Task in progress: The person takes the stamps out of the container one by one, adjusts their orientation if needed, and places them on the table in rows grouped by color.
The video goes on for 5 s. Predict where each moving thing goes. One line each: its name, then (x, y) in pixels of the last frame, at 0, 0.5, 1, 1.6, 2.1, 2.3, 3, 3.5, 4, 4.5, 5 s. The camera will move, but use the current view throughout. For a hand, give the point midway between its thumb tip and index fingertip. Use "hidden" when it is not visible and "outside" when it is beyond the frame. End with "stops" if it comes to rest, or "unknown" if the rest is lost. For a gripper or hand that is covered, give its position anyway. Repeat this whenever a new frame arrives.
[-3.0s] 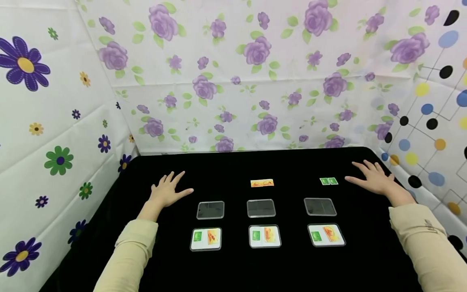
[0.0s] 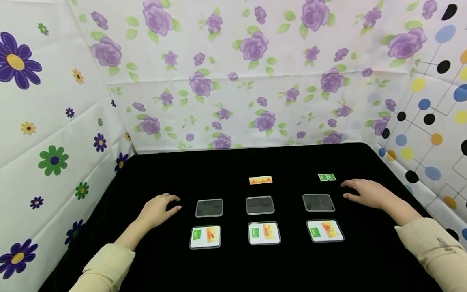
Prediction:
left hand: (179, 202) (181, 213) (187, 226) (192, 234) stops
right hand: (336, 190) (331, 194) (323, 198) (304, 203) (283, 213) (277, 215) (256, 219) (244, 220) (226, 224) (214, 229) (204, 229)

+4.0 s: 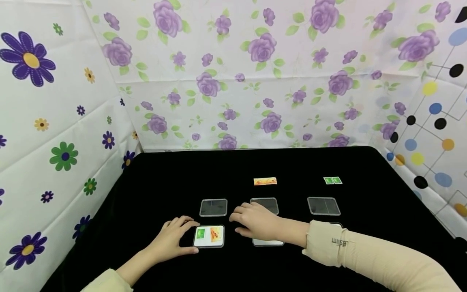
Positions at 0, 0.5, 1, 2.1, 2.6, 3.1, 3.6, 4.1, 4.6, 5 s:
right hand: (230, 224) (218, 228) (208, 229) (199, 234) (199, 233) (199, 234) (199, 234) (197, 236) (199, 235) (198, 232)

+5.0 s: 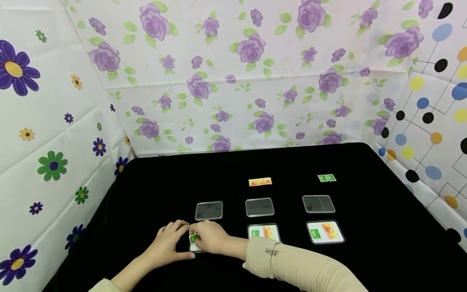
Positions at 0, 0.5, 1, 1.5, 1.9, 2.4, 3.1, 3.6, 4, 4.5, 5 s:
green postage stamp: (193, 238) (196, 238) (200, 243) (207, 241) (214, 239) (223, 241) (240, 243) (254, 232) (262, 219) (275, 205) (289, 193)
right hand: (194, 236) (196, 235) (198, 238) (204, 237) (212, 235) (219, 236) (236, 238) (251, 227) (259, 217) (272, 202) (285, 189)

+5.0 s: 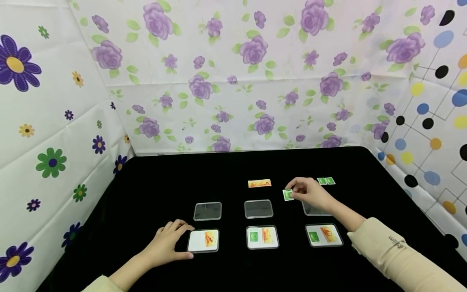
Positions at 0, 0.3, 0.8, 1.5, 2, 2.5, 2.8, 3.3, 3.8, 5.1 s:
green postage stamp: (288, 195) (295, 187) (306, 182) (313, 182) stops
right hand: (284, 191) (292, 185) (302, 179) (307, 179) (307, 179) (309, 177) (310, 177) stops

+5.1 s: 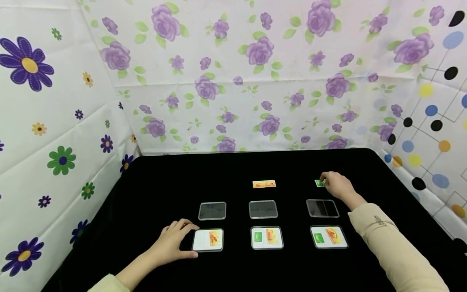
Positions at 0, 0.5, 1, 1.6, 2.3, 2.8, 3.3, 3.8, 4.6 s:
right hand: (318, 181) (310, 183) (303, 188) (294, 192) (277, 199) (265, 207) (255, 215) (240, 224) (219, 235)

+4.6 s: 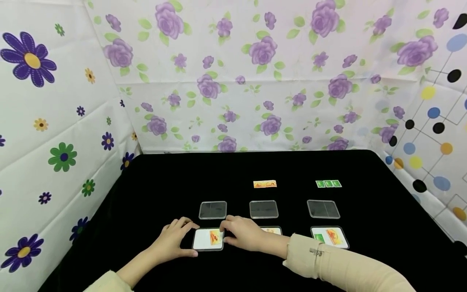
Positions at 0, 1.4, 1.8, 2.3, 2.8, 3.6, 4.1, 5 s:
orange-yellow postage stamp: (215, 238) (215, 237) (215, 237) (215, 236) (215, 235) (225, 224) (234, 214) (246, 198)
right hand: (220, 234) (213, 237) (213, 236) (211, 236) (212, 231) (220, 217) (228, 207) (242, 192)

